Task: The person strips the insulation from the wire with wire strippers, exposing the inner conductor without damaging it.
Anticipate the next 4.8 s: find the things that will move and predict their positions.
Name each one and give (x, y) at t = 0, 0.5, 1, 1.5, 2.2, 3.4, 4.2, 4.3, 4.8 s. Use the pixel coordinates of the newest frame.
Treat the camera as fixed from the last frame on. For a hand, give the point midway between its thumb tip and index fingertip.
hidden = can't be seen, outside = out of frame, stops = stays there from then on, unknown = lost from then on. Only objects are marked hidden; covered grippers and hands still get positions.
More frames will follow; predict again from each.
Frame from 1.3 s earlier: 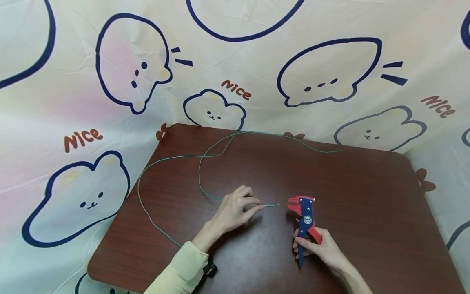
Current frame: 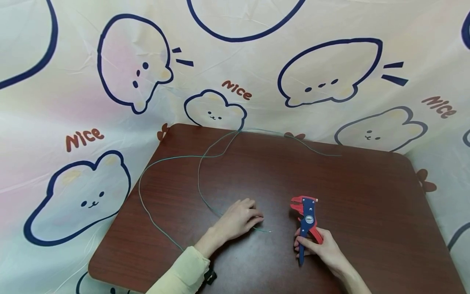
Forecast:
thin green wire: (141, 176) (141, 176) (141, 176) (141, 176) (141, 176) (156, 172) (171, 174) (172, 174) (161, 161)
left hand: (258, 219) (253, 214) (228, 214) (201, 226) (187, 262) (212, 218) (238, 215) (239, 214) (240, 200)

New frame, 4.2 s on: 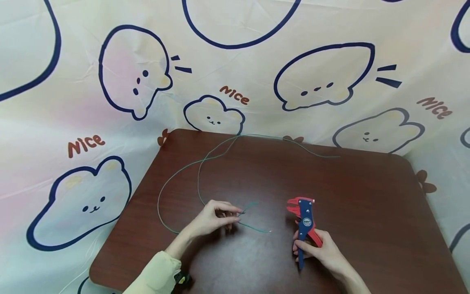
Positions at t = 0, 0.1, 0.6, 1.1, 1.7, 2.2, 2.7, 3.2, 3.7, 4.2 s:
red and blue wire stripper: (306, 223) (306, 224) (302, 224) (296, 220) (294, 224) (292, 225) (296, 224) stops
thin green wire: (170, 177) (171, 177) (160, 165) (156, 159) (156, 154) (157, 154) (160, 153) stops
left hand: (236, 217) (237, 217) (238, 203) (245, 204) (251, 209) (252, 210) (257, 208) stops
right hand: (289, 240) (289, 240) (286, 241) (281, 238) (280, 244) (278, 245) (281, 242) stops

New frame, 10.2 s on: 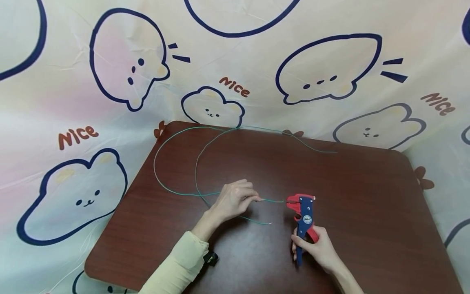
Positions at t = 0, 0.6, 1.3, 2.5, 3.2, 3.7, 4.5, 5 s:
red and blue wire stripper: (306, 220) (304, 221) (301, 221) (303, 226) (307, 224) (304, 224) (304, 228) (313, 234)
thin green wire: (160, 146) (161, 147) (161, 148) (166, 148) (164, 146) (165, 148) (167, 146) (173, 149)
right hand: (287, 237) (285, 239) (284, 239) (286, 245) (290, 242) (286, 242) (288, 248) (298, 257)

